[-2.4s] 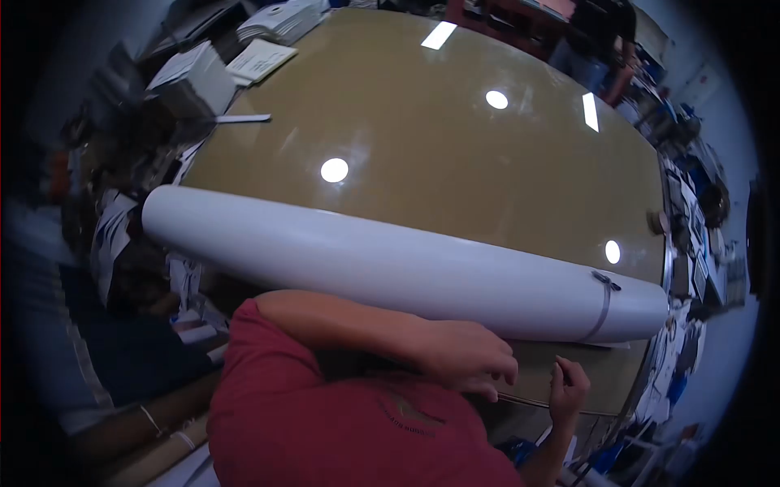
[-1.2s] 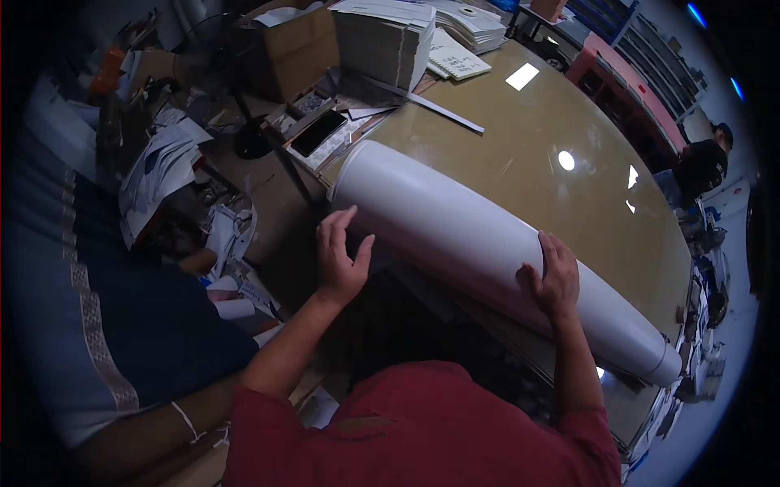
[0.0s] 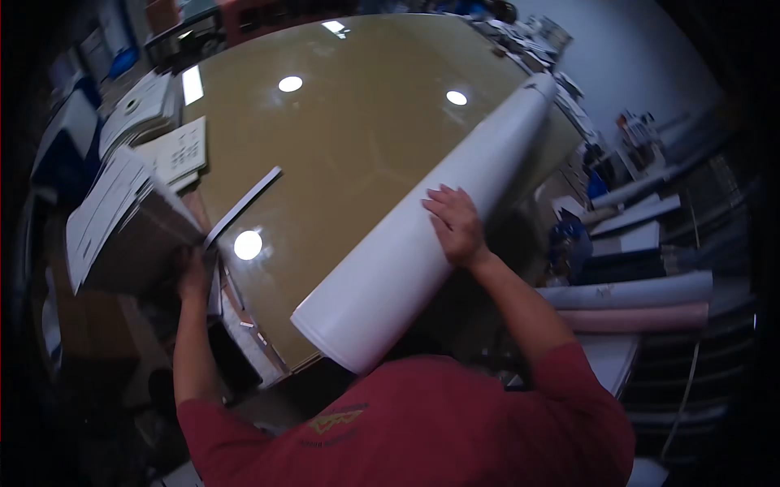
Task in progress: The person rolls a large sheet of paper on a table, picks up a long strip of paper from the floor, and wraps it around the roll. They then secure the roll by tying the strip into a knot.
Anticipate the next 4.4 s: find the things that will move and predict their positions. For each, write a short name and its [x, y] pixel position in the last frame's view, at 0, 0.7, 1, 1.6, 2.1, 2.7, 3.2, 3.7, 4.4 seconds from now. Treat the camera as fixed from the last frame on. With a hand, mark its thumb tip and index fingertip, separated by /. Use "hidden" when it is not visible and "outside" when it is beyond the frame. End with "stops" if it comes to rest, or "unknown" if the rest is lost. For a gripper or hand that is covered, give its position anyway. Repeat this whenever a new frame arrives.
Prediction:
large white paper roll: [439, 219] [445, 231] [533, 242] [438, 218] [435, 223] [435, 223] [435, 223] [435, 223] [432, 215]
long narrow paper strip: [234, 212] [183, 217] [461, 137] [569, 247] [393, 100] [313, 195] [303, 171] [356, 148] [434, 144]
left hand: [207, 258]/[199, 250] [182, 204]/[176, 205] [550, 130]/[525, 119] [307, 363]/[301, 356] [288, 286]/[278, 272] [259, 166]/[267, 174] [275, 197]/[265, 180] [349, 244]/[347, 239] [370, 305]/[337, 234]
right hand: [436, 218]/[429, 203] [437, 218]/[431, 206] [504, 226]/[508, 178] [607, 223]/[605, 217] [401, 161]/[376, 149] [363, 214]/[360, 211] [358, 222]/[356, 216] [355, 257]/[360, 253] [342, 194]/[359, 192]

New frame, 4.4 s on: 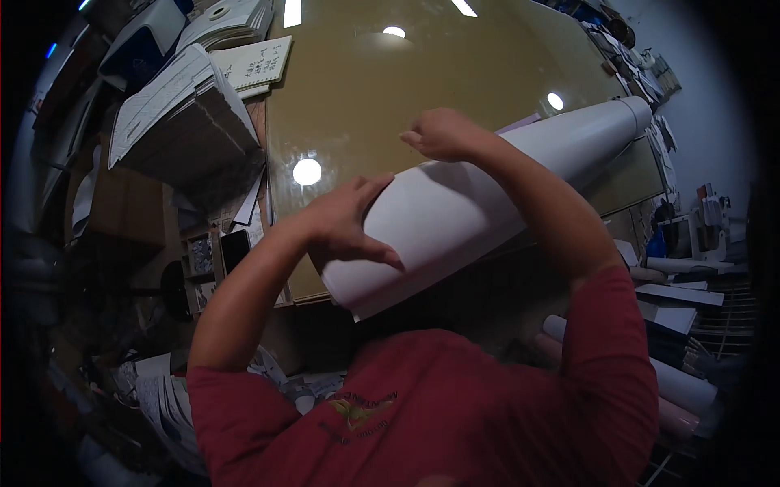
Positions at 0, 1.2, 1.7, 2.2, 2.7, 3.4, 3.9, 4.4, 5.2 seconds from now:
large white paper roll: [494, 195] [497, 143] [508, 145] [505, 142] [508, 173] [513, 153] [506, 123] [510, 124] [509, 104]
long narrow paper strip: [518, 124] hidden [450, 215] [484, 228] [468, 130] [472, 99] [429, 74] [430, 79] [450, 134]
left hand: [392, 261]/[387, 177] [404, 191]/[398, 116] [406, 204]/[390, 122] [399, 185]/[386, 116] [434, 261]/[442, 198] [450, 121]/[437, 121] [420, 83]/[424, 100] [426, 86]/[428, 106] [443, 120]/[443, 119]
right hand: [405, 139]/[425, 145] [441, 233]/[448, 231] [459, 225]/[466, 228] [501, 251]/[510, 255] [486, 227]/[492, 200] [483, 209]/[472, 183] [506, 168]/[493, 152] [450, 111]/[444, 105] [456, 89]/[457, 84]

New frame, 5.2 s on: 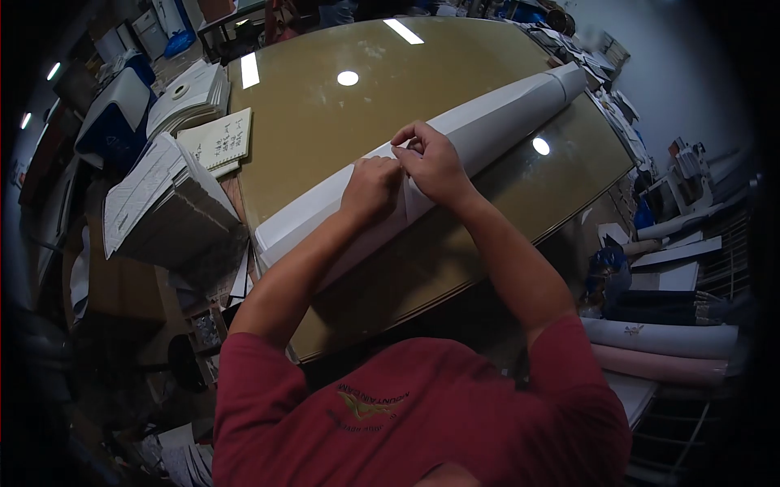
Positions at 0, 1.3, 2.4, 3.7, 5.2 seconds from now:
long narrow paper strip: [405, 189] [402, 174] [400, 197] [415, 177] [397, 195]
left hand: [397, 176]/[397, 174] [416, 166]/[415, 188] [403, 189]/[414, 181] [418, 174]/[413, 178] [414, 189]/[419, 183]
right hand: [400, 148]/[401, 143] [435, 175]/[432, 183] [420, 189]/[409, 183] [425, 172]/[424, 187] [425, 199]/[426, 195]

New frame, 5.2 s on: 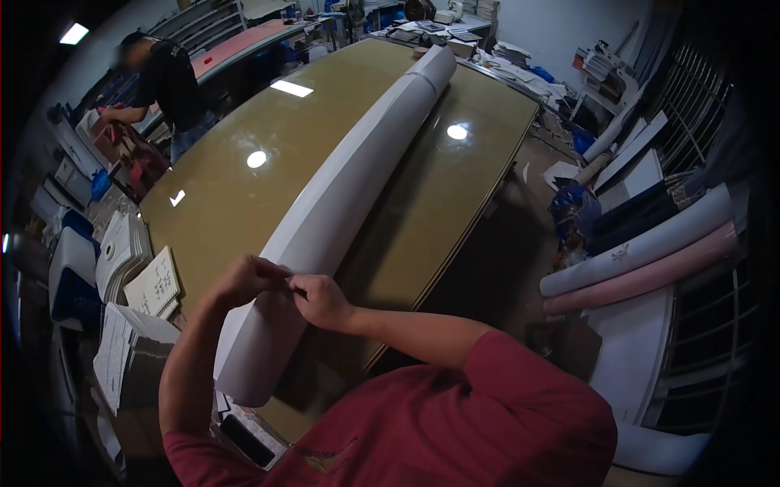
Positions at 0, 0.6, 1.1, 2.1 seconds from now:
large white paper roll: [347, 189] [347, 189] [347, 189] [339, 203]
long narrow paper strip: [290, 284] [279, 269] [282, 274] [278, 281]
left hand: [282, 284]/[287, 275] [273, 281]/[275, 272] [260, 292]/[256, 289] [225, 383]/[228, 372]
right hand: [295, 288]/[293, 284] [285, 269]/[276, 262] [292, 274]/[291, 274] [407, 284]/[408, 273]

